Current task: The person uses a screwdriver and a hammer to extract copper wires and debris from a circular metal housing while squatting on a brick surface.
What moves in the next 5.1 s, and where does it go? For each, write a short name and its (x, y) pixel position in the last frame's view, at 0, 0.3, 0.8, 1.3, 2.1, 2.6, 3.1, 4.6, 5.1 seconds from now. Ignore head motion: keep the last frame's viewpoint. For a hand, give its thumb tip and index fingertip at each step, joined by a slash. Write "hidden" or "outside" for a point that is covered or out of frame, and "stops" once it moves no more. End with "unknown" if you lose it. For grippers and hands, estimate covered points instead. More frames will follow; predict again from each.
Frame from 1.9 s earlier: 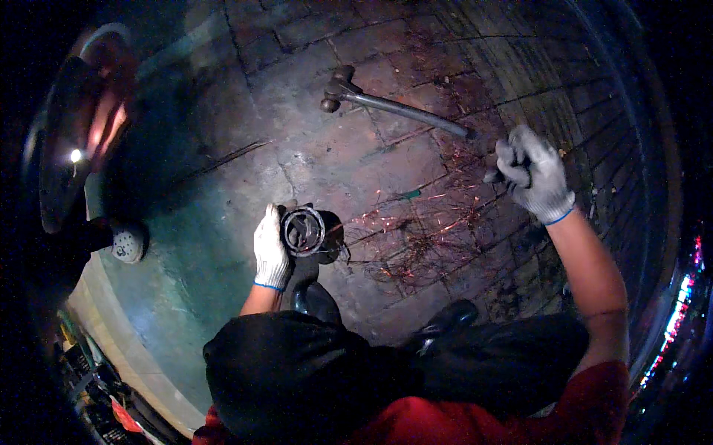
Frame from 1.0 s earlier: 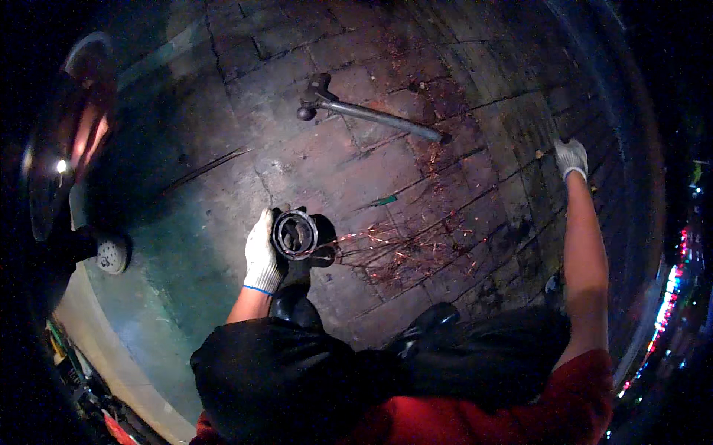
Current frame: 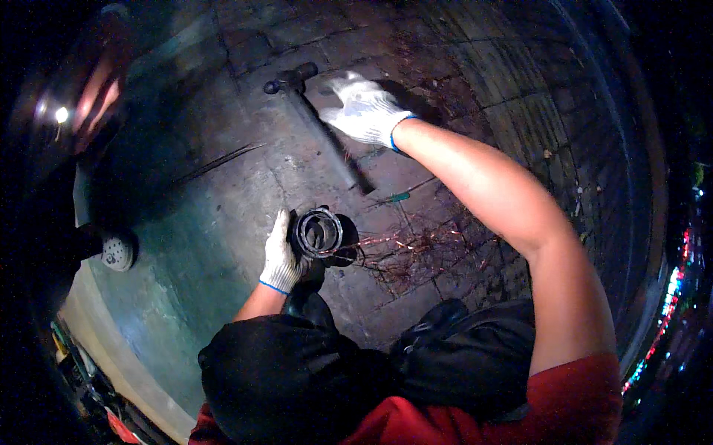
circular metal housing: (319, 233) (305, 231) (315, 228) (316, 234) (322, 235) (257, 245) (261, 235) (296, 216) (296, 221)
ball-peen hammer: (316, 125) (302, 128) stops
tangle of copper wire: (412, 251) (412, 251) (397, 256) (408, 245) (407, 256) (397, 244) (397, 244) (402, 254) (402, 250)
left hand: (280, 211)/(304, 209) (271, 212)/(299, 206) (276, 207)/(303, 202) (278, 212)/(305, 209) (323, 239)/(324, 221) (240, 236)/(244, 224) (240, 223)/(249, 209) (257, 199)/(278, 188) (254, 204)/(282, 195)
right hand: (324, 112)/(329, 93) (316, 242)/(331, 225) (339, 241)/(340, 236) (326, 202)/(348, 196) (319, 193)/(316, 209) (480, 124)/(474, 134) (587, 158)/(582, 158) (322, 212)/(322, 209) (301, 196)/(328, 191)

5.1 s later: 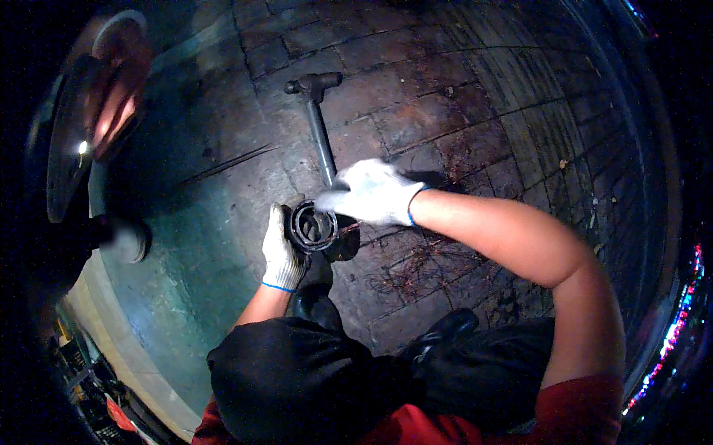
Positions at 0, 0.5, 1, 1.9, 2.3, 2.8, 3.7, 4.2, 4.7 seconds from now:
circular metal housing: (313, 225) (304, 214) (320, 241) (328, 240) (312, 226) (334, 225) (308, 222) (328, 223) (322, 225)
tangle of copper wire: (417, 261) (410, 260) (399, 283) (413, 256) (413, 248) (413, 248) (416, 251) (419, 262) (413, 257)
left hand: (272, 207)/(300, 198) (276, 202)/(290, 189) (307, 209)/(318, 202) (311, 224)/(314, 207) (302, 222)/(299, 199) (299, 218)/(318, 203) (278, 211)/(287, 196) (310, 218)/(310, 198) (300, 218)/(305, 200)
right hand: (320, 204)/(346, 199) (350, 196)/(338, 196) (337, 246)/(329, 242) (450, 219)/(461, 239) (452, 182)/(444, 189) (349, 230)/(383, 205) (476, 219)/(484, 237) (382, 214)/(397, 194) (357, 214)/(368, 212)

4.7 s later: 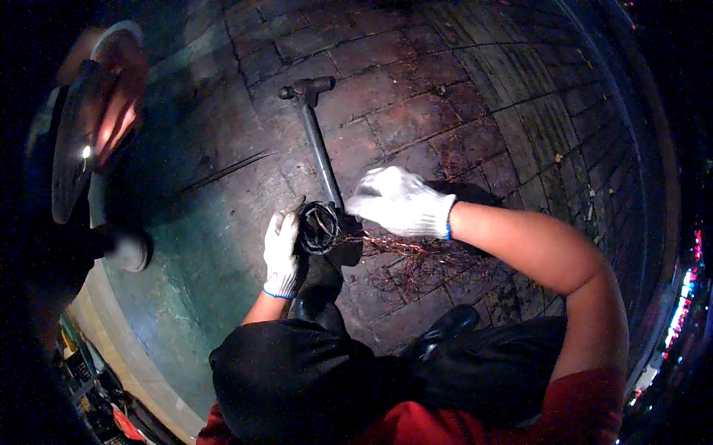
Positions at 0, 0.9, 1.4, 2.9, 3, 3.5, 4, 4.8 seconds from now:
circular metal housing: (319, 227) (300, 236) (310, 230) (309, 250) (314, 248) (311, 242) (317, 231) (322, 249)
tangle of copper wire: (410, 254) (395, 262) (409, 248) (383, 273) (389, 270) (396, 259) (401, 255) (426, 259)
left hand: (296, 220)/(301, 202) (278, 221)/(287, 210) (284, 215)/(294, 203) (286, 232)/(297, 222) (289, 231)/(302, 220) (283, 229)/(299, 218) (305, 239)/(300, 202) (295, 224)/(314, 225)
right hand: (351, 212)/(363, 210) (427, 260)/(433, 266) (435, 191)/(438, 202) (404, 299)/(412, 288) (419, 294)/(425, 286) (416, 263)/(417, 266) (424, 243)/(437, 259) (447, 211)/(460, 226)

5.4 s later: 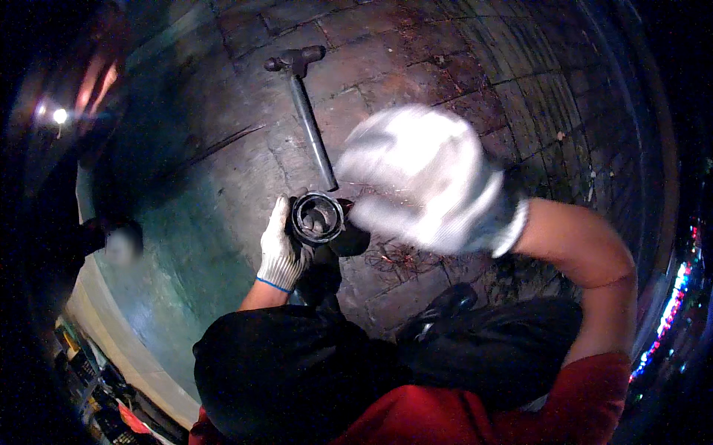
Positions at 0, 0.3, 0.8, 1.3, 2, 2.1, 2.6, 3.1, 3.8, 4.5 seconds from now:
circular metal housing: (317, 217) (321, 216) (319, 220) (329, 204) (313, 220) (315, 221) (328, 230) (308, 214) (310, 218) (317, 203)
tangle of copper wire: (401, 254) (433, 187) (422, 255) (421, 248) (388, 269) (393, 287) (408, 294) (383, 275) (394, 260) (392, 221)
left hand: (278, 199)/(302, 192) (284, 197)/(310, 194) (282, 199)/(308, 195) (315, 211)/(311, 175) (321, 204)/(332, 184) (324, 206)/(335, 185) (336, 229)/(334, 207) (272, 203)/(296, 189) (280, 210)/(299, 188) (291, 202)/(299, 181)
right hand: (370, 204)/(361, 162) (350, 216)/(358, 207) (353, 232)/(360, 223) (354, 232)/(366, 225) (311, 260)/(313, 255) (313, 276)/(313, 271) (344, 291)/(346, 282) (344, 255)/(340, 239) (346, 242)/(351, 224) (436, 60)/(401, 76)

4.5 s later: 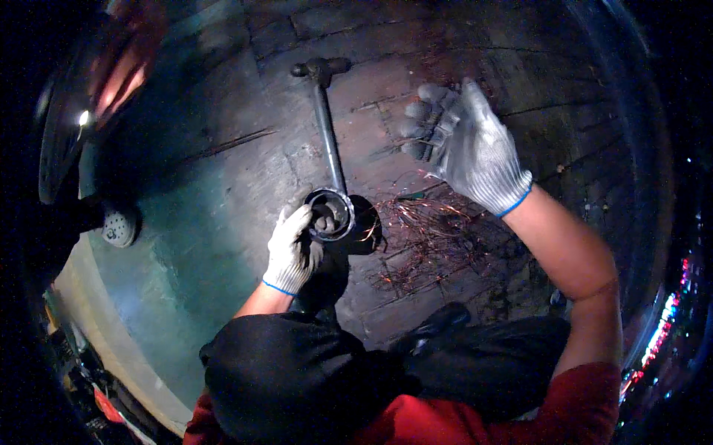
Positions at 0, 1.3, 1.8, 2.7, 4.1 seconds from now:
circular metal housing: (329, 215) (321, 229) (323, 219) (320, 219) (315, 247)
tangle of copper wire: (426, 236) (426, 236) (426, 236) (394, 204) (416, 239)
left hand: (304, 212)/(312, 191) (310, 217)/(313, 200) (296, 206)/(308, 193) (272, 201)/(305, 190) (300, 224)/(302, 218)
right hand: (461, 90)/(427, 101) (503, 73)/(443, 72) (527, 71)/(447, 43) (350, 246)/(361, 234) (466, 178)/(472, 200)

